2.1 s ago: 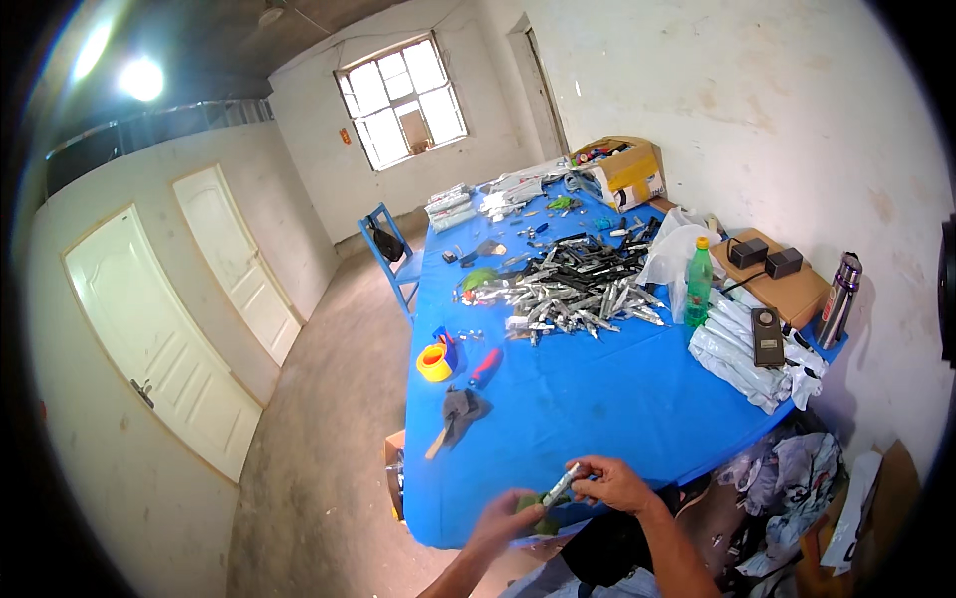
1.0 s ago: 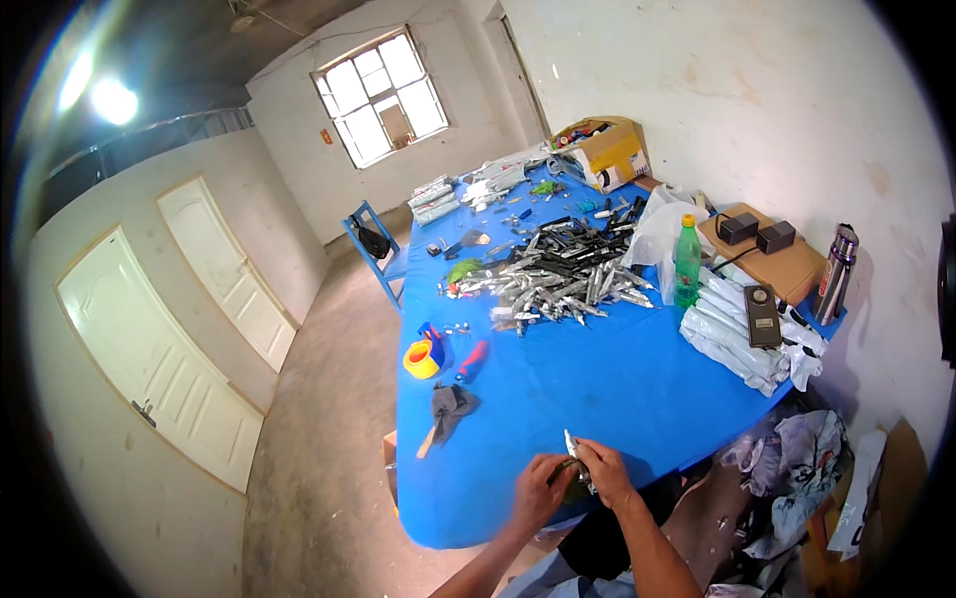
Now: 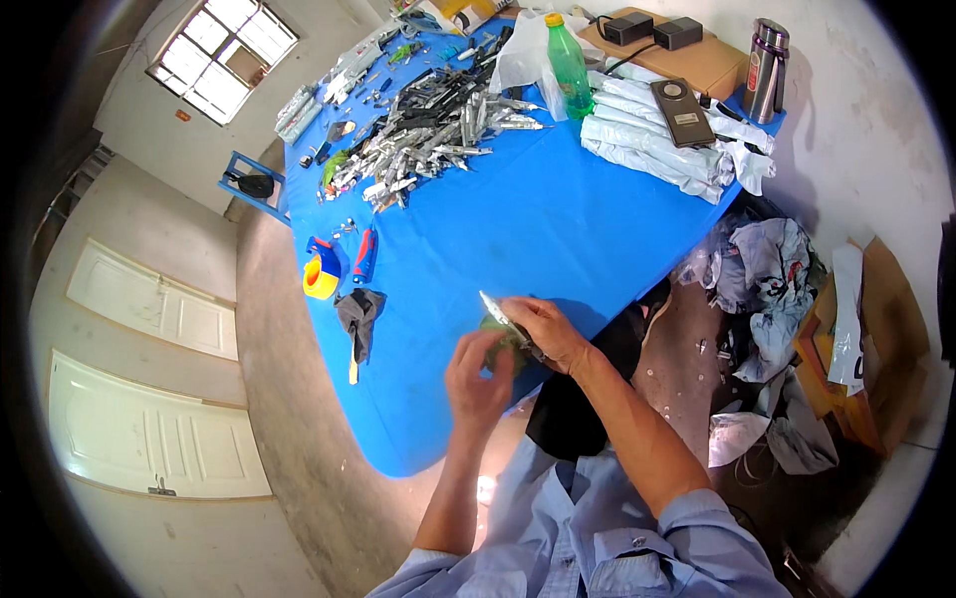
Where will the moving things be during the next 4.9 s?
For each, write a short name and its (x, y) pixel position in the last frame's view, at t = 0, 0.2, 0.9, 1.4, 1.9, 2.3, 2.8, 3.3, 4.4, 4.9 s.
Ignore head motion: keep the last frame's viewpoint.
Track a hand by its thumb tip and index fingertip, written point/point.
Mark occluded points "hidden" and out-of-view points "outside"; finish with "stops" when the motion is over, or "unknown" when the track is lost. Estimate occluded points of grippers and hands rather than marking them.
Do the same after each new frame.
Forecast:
silver metal cylindrical tool: (508, 323) (511, 328) (515, 315) (516, 326) (516, 312) (513, 321) (553, 344) (566, 353) (569, 363) (570, 364)
green cloth: (500, 347) (497, 337) (507, 344) (499, 326) (502, 344) (502, 334) (474, 349) stops
left hand: (503, 344)/(499, 331) (488, 325)/(486, 313) (512, 342)/(507, 332) (487, 306)/(480, 298) (498, 335)/(492, 328) (489, 315)/(484, 306) (452, 336)/(441, 326) (533, 391)/(524, 372) (541, 385)/(541, 380) (544, 383)/(544, 375)
right hand: (506, 304)/(492, 314) (503, 306)/(490, 317) (514, 298)/(494, 296) (509, 299)/(489, 299) (514, 293)/(494, 290) (510, 301)/(490, 301) (556, 319)/(540, 313) (583, 337)/(573, 336) (587, 347)/(577, 348) (595, 347)/(583, 348)

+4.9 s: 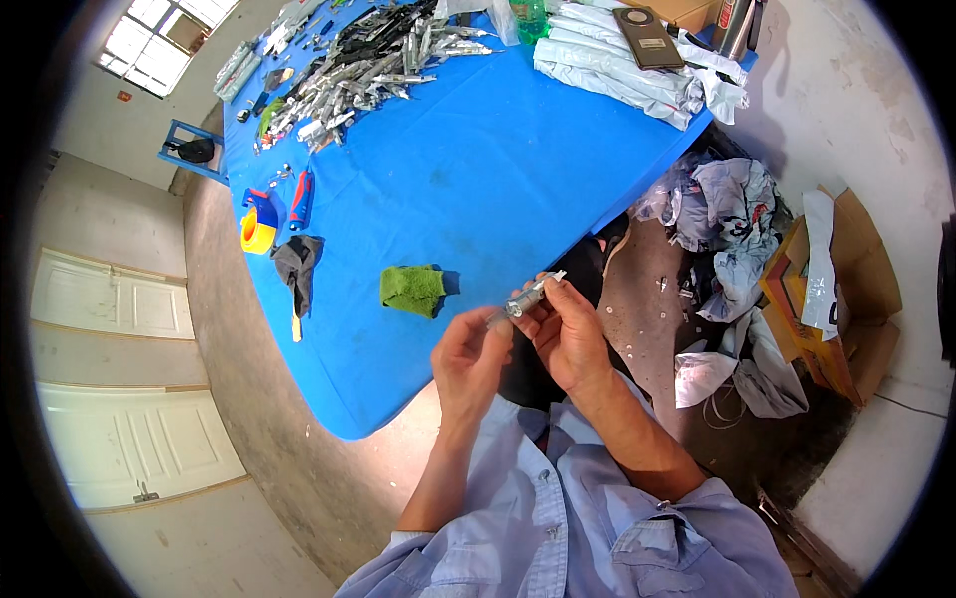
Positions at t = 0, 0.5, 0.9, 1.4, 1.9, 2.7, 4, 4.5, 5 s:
silver metal cylindrical tool: (527, 299) (524, 301) (524, 302) (524, 300) (521, 303) (531, 285) (500, 298) stops
green cloth: (412, 290) (412, 290) (412, 290) (412, 290) (412, 290) (412, 289) (475, 280) (442, 278) (497, 298)
left hand: (500, 322)/(499, 313) (494, 317)/(498, 313) (496, 317)/(498, 316) (499, 320)/(498, 316) (501, 319)/(500, 312) (416, 292)/(397, 280) (476, 277)/(469, 272) (443, 276)/(433, 271) (494, 299)/(488, 292)
right hand: (554, 279)/(541, 280) (550, 284)/(535, 283) (548, 289)/(534, 287) (548, 286)/(534, 285) (545, 289)/(533, 290) (557, 286)/(554, 285) (515, 311)/(511, 309) (506, 316)/(503, 313) (512, 323)/(506, 316)

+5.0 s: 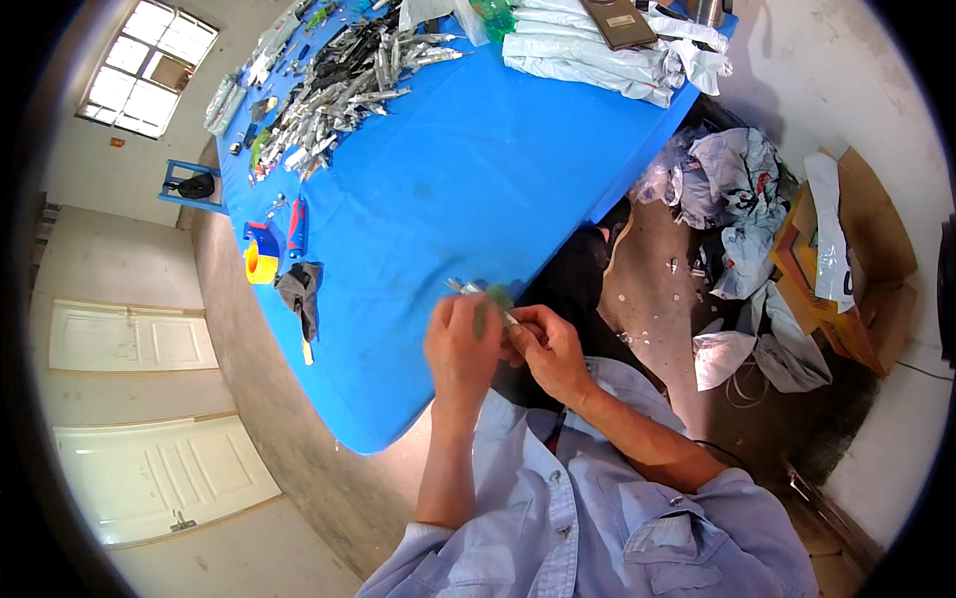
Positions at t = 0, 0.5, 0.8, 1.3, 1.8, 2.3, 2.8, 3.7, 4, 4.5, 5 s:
green cloth: (488, 306) (438, 289) (486, 320) (456, 287) (436, 302) (482, 309) (452, 287) (463, 292) (454, 286) stops
left hand: (489, 306)/(482, 300) (440, 283)/(431, 280) (484, 315)/(473, 309) (458, 285)/(448, 282) (438, 298)/(430, 297) (485, 306)/(476, 302) (453, 283)/(444, 281) (468, 288)/(459, 286) (457, 281)/(450, 279) (457, 275)/(452, 274) (447, 275)/(444, 272)
right hand: (512, 327)/(506, 320) (512, 323)/(504, 318) (515, 320)/(507, 321) (514, 321)/(507, 322) (513, 321)/(504, 319) (516, 318)/(506, 321) (516, 321)/(504, 322) (521, 318)/(510, 319) (525, 315)/(512, 316) (508, 311)/(505, 313) (498, 307)/(499, 318)

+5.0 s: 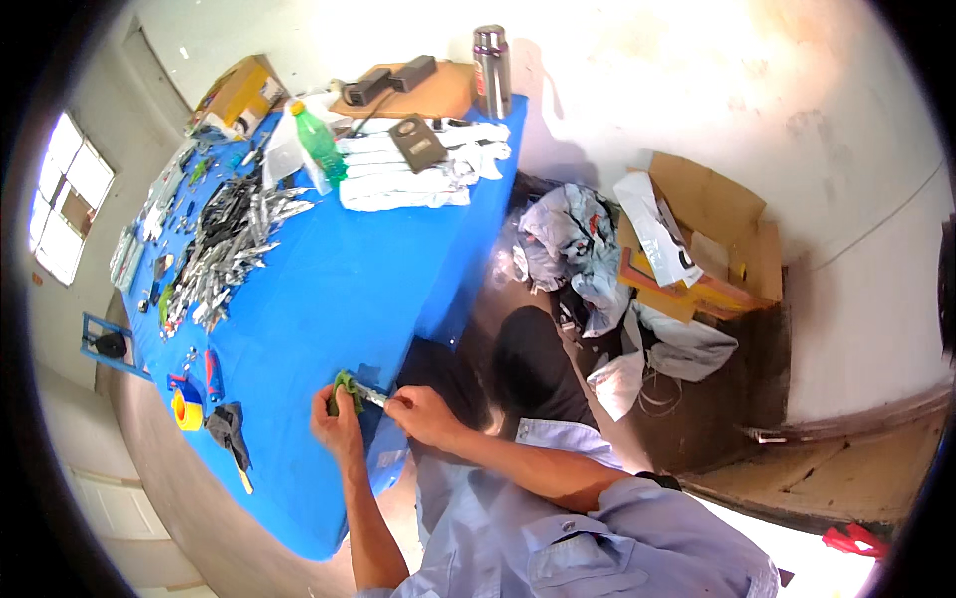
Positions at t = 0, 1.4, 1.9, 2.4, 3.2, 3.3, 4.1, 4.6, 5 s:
green cloth: (342, 392) (344, 395) (377, 404) (351, 382) (375, 397) (372, 394) (347, 389) (360, 380) (346, 372)
left hand: (338, 388)/(336, 388) (346, 392)/(338, 391) (377, 403)/(370, 400) (351, 380)/(345, 380) (377, 398)/(369, 397) (373, 393)/(366, 392) (350, 386)/(343, 388) (359, 379)/(352, 379) (346, 370)/(340, 372)

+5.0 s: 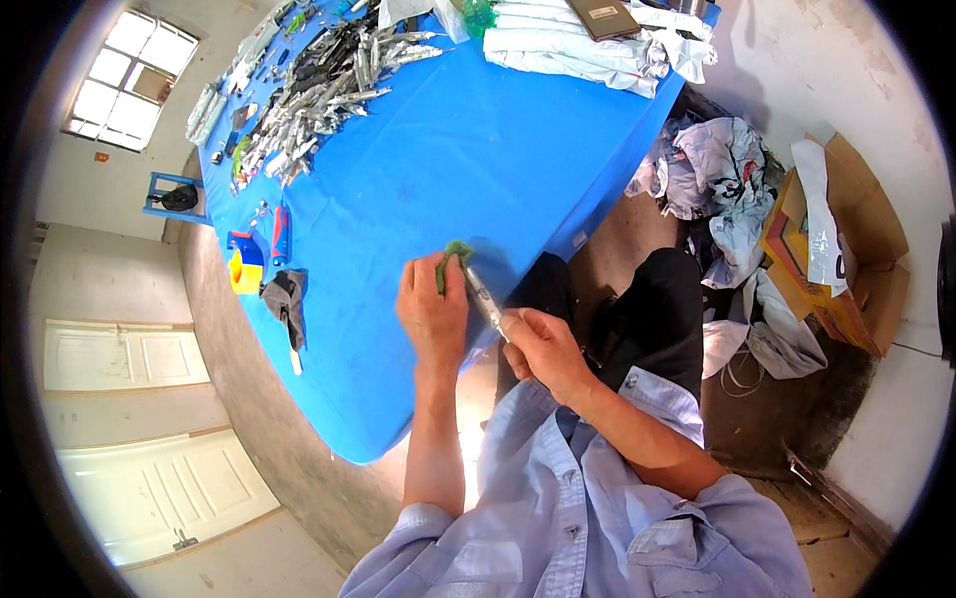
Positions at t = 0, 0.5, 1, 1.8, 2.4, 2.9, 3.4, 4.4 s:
silver metal cylindrical tool: (484, 298) (487, 295) (489, 302) (483, 283) (487, 286) (511, 268) (549, 233) (526, 249)
green cloth: (451, 262) (447, 284) (469, 272) (489, 305) (410, 245) (414, 233) stops
left hand: (452, 260)/(444, 261) (455, 284)/(446, 281) (467, 272)/(461, 269) (489, 304)/(481, 298) (410, 239)/(404, 236) (413, 227)/(411, 230) (418, 224)/(417, 224) (416, 221)/(415, 223)
right hand: (504, 320)/(494, 332) (500, 329)/(502, 326) (499, 326)/(496, 331) (503, 319)/(497, 329) (504, 315)/(503, 326) (538, 276)/(542, 291) (564, 230)/(557, 220) (522, 242)/(522, 222)

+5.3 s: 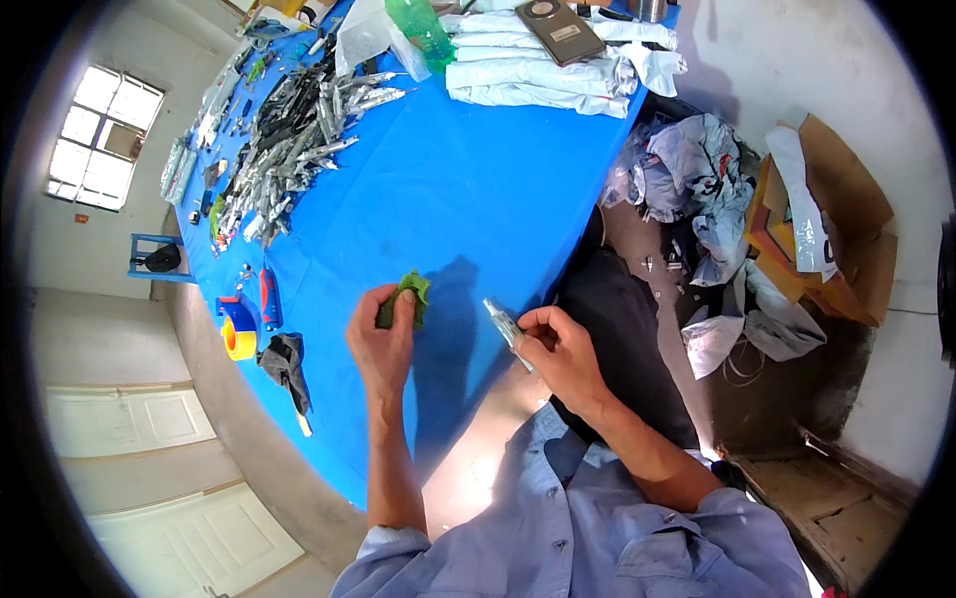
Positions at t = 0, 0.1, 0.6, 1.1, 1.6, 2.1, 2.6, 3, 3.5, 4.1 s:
green cloth: (405, 300) (439, 315) (498, 321) (477, 300) (476, 320) (470, 299) (457, 313) (482, 309) (455, 321) (473, 321)
left hand: (407, 295)/(400, 292) (440, 311)/(430, 306) (500, 321)/(493, 315) (478, 299)/(472, 295) (483, 316)/(473, 311) (474, 291)/(465, 288) (464, 304)/(458, 305) (487, 308)/(481, 301) (462, 314)/(452, 311) (475, 317)/(466, 313)

